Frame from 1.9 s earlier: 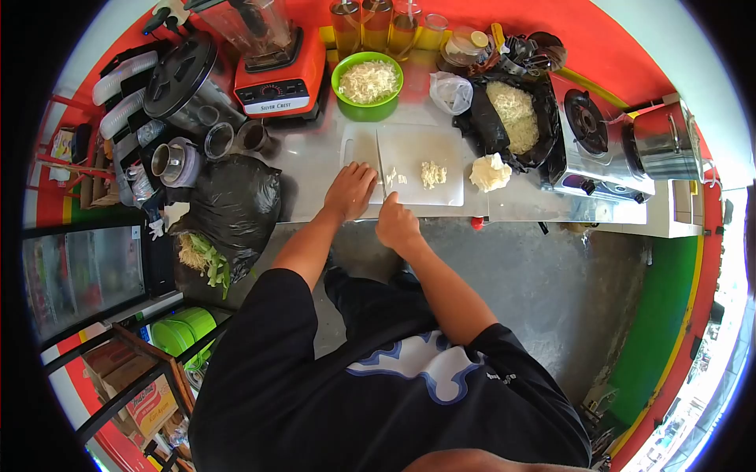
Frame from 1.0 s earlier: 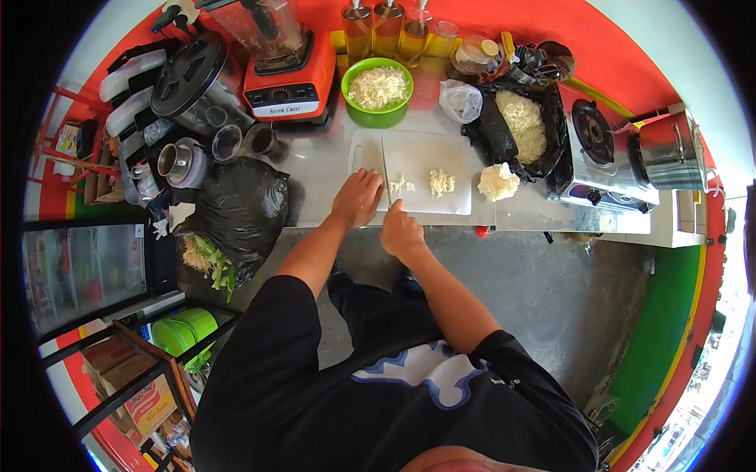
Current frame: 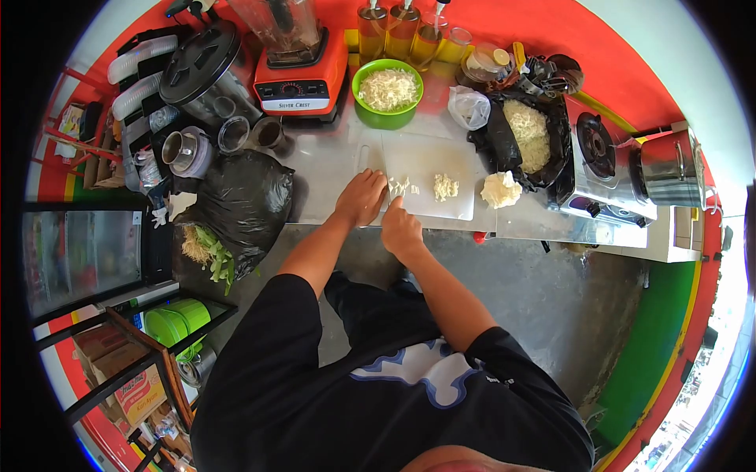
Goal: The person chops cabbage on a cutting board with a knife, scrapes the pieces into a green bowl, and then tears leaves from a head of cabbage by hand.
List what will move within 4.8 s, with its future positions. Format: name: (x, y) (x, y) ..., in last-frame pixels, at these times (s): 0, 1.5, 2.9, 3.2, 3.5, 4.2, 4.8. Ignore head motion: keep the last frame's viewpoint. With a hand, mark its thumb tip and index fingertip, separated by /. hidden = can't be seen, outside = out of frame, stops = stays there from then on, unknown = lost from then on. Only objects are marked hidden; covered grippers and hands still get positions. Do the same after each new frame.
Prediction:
kitchen knife: (387, 179) (405, 183) (409, 189) (410, 189) (407, 186) (403, 181) (402, 180)
small piece of cabbage leaf: (389, 185) (379, 182) (393, 197) stops
left hand: (383, 189)/(382, 185) (379, 194)/(385, 180) (374, 204)/(387, 199) stops
right hand: (390, 220)/(398, 209) (411, 227)/(421, 212) (420, 237)/(428, 221) (426, 232)/(432, 216) (418, 232)/(425, 219) (414, 225)/(419, 212) (408, 221)/(416, 208)

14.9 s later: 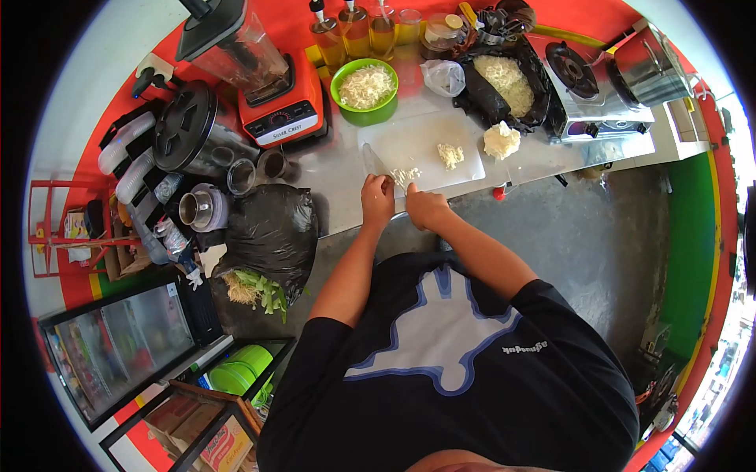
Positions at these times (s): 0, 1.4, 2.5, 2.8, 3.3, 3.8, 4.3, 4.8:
kitchen knife: (387, 170) (456, 155) (547, 154) (554, 168) (541, 148) (538, 117) (537, 121) (464, 137)
folded pale cabbage leaves: hidden hidden hidden (507, 129) (497, 129) (494, 130) (484, 125) (409, 168)
left hand: (391, 181)/(391, 181) (374, 179)/(358, 175) (501, 141)/(488, 126) (518, 138)/(502, 130) (501, 130)/(496, 128) (496, 131)/(491, 130) (492, 126)/(491, 127) (407, 168)/(399, 165)
right hand: (421, 216)/(418, 193) (475, 192)/(477, 177) (554, 187)/(557, 176) (560, 202)/(563, 192) (548, 182)/(551, 172) (522, 144)/(528, 147) (519, 149)/(528, 150) (479, 165)/(483, 160)

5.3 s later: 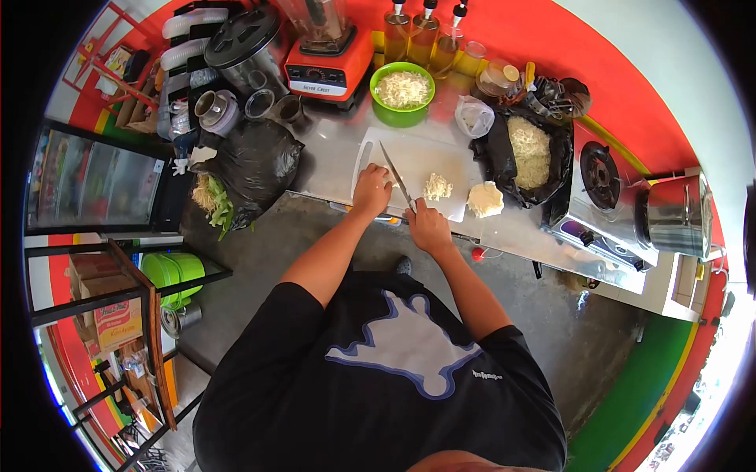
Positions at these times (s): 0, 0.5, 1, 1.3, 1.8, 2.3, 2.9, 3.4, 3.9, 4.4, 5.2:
kitchen knife: (398, 178) (395, 177) (393, 176) (390, 174) (383, 166) (390, 179) (382, 167) (404, 176) (412, 176) (405, 177) (399, 186)
right hand: (408, 209)/(419, 204) (408, 209)/(418, 205) (406, 208)/(417, 203) (405, 207)/(412, 200) (395, 198)/(407, 193) (402, 212)/(414, 205) (391, 196)/(401, 190) (413, 212)/(425, 208) (413, 208)/(425, 207) (394, 206)/(408, 210) (389, 222)/(399, 216)

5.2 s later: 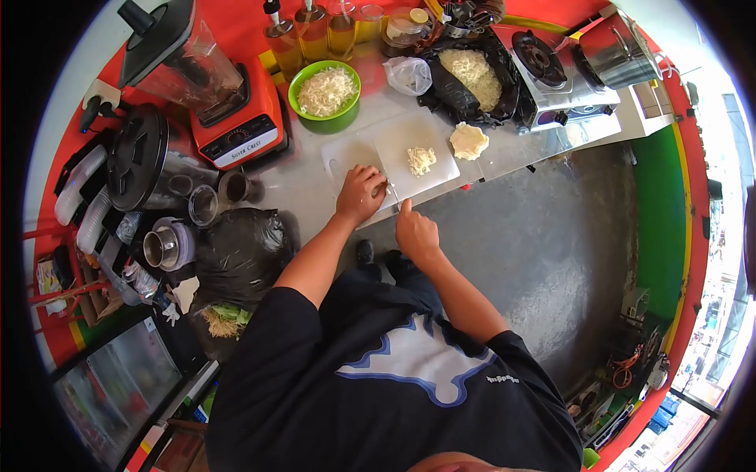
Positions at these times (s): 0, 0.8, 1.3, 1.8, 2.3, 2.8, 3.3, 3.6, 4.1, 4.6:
kitchen knife: (390, 182) (386, 173) (386, 178) (380, 166) (379, 167) (380, 167) (387, 170) (414, 153) (396, 172) (394, 173)
right hand: (405, 220)/(409, 208) (406, 212)/(412, 196) (398, 212)/(408, 202) (395, 205)/(406, 198) (396, 202)/(405, 194) (404, 210)/(406, 195) (413, 211)/(416, 199) (425, 192)/(431, 184) (402, 206)/(410, 203) (402, 209)/(408, 205)

